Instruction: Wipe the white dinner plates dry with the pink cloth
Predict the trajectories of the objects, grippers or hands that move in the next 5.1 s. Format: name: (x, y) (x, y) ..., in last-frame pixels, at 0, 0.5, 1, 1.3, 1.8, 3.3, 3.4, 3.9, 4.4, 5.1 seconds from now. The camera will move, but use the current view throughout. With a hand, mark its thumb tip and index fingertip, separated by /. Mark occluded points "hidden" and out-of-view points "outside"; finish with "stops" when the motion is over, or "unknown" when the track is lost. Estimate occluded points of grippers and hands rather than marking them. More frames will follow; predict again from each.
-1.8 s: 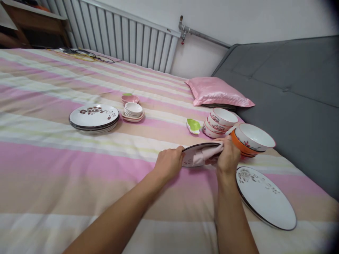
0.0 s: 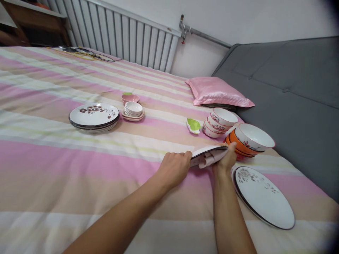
white floral plate with dark rim: (207, 153) (194, 157) (201, 157) (209, 154) (208, 155) (201, 157) (202, 157) (209, 156) (207, 155) (193, 156)
pink cloth: (211, 158) (196, 152) (205, 159) (212, 162) (216, 161) (203, 155) (209, 155) (215, 159) (212, 160) (199, 156)
left hand: (186, 160)/(186, 160) (186, 161)/(186, 162) (188, 163)/(189, 163) (187, 164)/(189, 163) (184, 168)/(184, 168) (193, 162)/(195, 156) (193, 163)/(196, 154) (184, 165)/(185, 167) (200, 160)/(192, 160) (188, 158)/(190, 158)
right hand: (237, 143)/(220, 146) (201, 144)/(197, 152) (220, 144)/(208, 151) (243, 143)/(221, 146) (239, 144)/(227, 150) (214, 145)/(203, 152) (224, 144)/(208, 149) (251, 144)/(224, 146) (243, 143)/(219, 147) (207, 145)/(197, 147)

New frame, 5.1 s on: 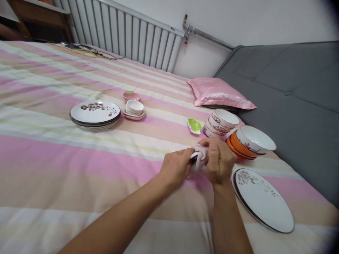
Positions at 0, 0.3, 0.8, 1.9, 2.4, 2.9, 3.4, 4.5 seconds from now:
white floral plate with dark rim: (194, 157) (197, 161) (196, 160) (192, 151) (198, 153) (197, 154) (195, 153) (196, 147)
pink cloth: (201, 157) (203, 157) (208, 163) (205, 153) (209, 155) (207, 154) (208, 153) (207, 156)
left hand: (189, 158)/(192, 158) (193, 163)/(196, 160) (192, 163)/(195, 160) (182, 143)/(184, 142) (189, 150)/(190, 150) (194, 155)/(194, 153) (182, 145)/(187, 146) (173, 144)/(177, 141)
right hand: (209, 145)/(199, 147) (211, 144)/(205, 150) (201, 165)/(202, 151) (201, 153)/(202, 147) (201, 159)/(199, 148) (203, 157)/(195, 146) (200, 153)/(200, 145) (202, 152)/(203, 144)

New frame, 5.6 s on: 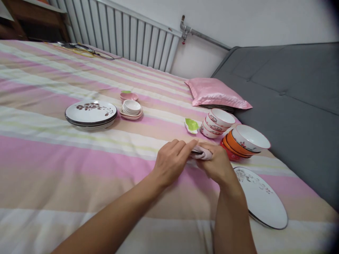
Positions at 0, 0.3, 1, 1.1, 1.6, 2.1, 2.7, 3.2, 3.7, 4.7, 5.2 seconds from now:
left hand: (191, 151)/(196, 142) (175, 151)/(177, 149) (175, 144)/(180, 141) (178, 144)/(182, 142) (193, 152)/(193, 150) (174, 149)/(176, 152) (182, 146)/(184, 146) (176, 149)/(177, 145) (171, 145)/(174, 147) (173, 151)/(173, 152) (177, 145)/(177, 146)
right hand: (196, 156)/(187, 150) (199, 154)/(195, 144) (198, 152)/(199, 142) (197, 152)/(196, 142) (197, 159)/(188, 145) (200, 153)/(198, 144) (195, 155)/(191, 145) (198, 153)/(196, 144) (200, 152)/(200, 144) stops

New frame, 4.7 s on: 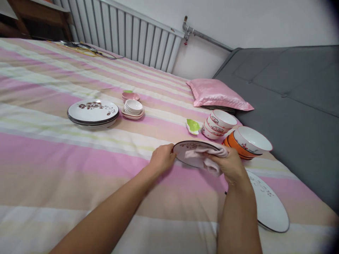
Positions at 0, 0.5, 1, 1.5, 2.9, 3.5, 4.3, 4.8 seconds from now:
white floral plate with dark rim: (195, 154) (195, 154) (196, 153) (195, 153) (191, 155) (182, 145) stops
pink cloth: (210, 157) (211, 157) (209, 157) (208, 155) (205, 150) (208, 141) (185, 158) (188, 162)
left hand: (175, 151)/(175, 152) (179, 145)/(180, 147) (184, 147)/(184, 143) (173, 148)/(175, 154) (180, 149)/(183, 148) (170, 145)/(171, 150) stops
right hand: (204, 154)/(203, 145) (203, 155)/(202, 147) (200, 155)/(198, 145) (203, 151)/(204, 144) (204, 150)/(198, 139) (214, 142)/(216, 133) (188, 161)/(179, 158) (193, 166)/(185, 166)

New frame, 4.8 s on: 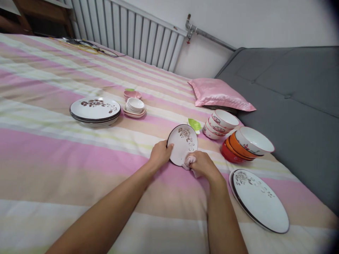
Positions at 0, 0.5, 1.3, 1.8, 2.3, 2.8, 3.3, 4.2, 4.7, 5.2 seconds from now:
white floral plate with dark rim: (182, 145) (179, 145) (181, 146) (186, 147) (186, 148) (187, 143) (188, 145) (192, 148) (191, 145) (191, 144)
pink cloth: (190, 162) (191, 161) (192, 150) (193, 143) (191, 140) (188, 157) (192, 165) (202, 140) (195, 154) (190, 163)
left hand: (172, 144)/(172, 149) (170, 145)/(169, 149) (176, 145)/(173, 151) (182, 148)/(177, 150) (190, 152)/(179, 152) (189, 151)/(178, 152) (189, 150)/(178, 153) (195, 159)/(184, 154) (194, 158)/(183, 153) (191, 155)/(180, 153)
right hand: (195, 165)/(186, 165) (186, 164)/(186, 162) unknown

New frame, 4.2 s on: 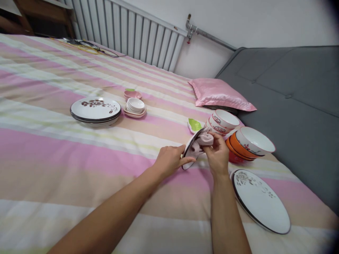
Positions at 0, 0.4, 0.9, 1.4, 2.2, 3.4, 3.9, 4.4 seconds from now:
white floral plate with dark rim: (192, 148) (192, 145) (192, 145) (190, 148) (194, 153) (184, 155) (186, 152) (195, 142)
pink cloth: (203, 140) (195, 154) (191, 163) (200, 155) (216, 140) (203, 153) (206, 149) (220, 141)
left hand: (195, 160)/(184, 155) (194, 158)/(183, 153) (192, 155)/(181, 154) (185, 150)/(180, 154) (185, 152)/(186, 150) (190, 188)/(192, 170) (184, 164)/(190, 159) (195, 145)/(196, 144)
right hand: (203, 142)/(208, 133) (193, 154)/(190, 149) (195, 163)/(186, 161) unknown

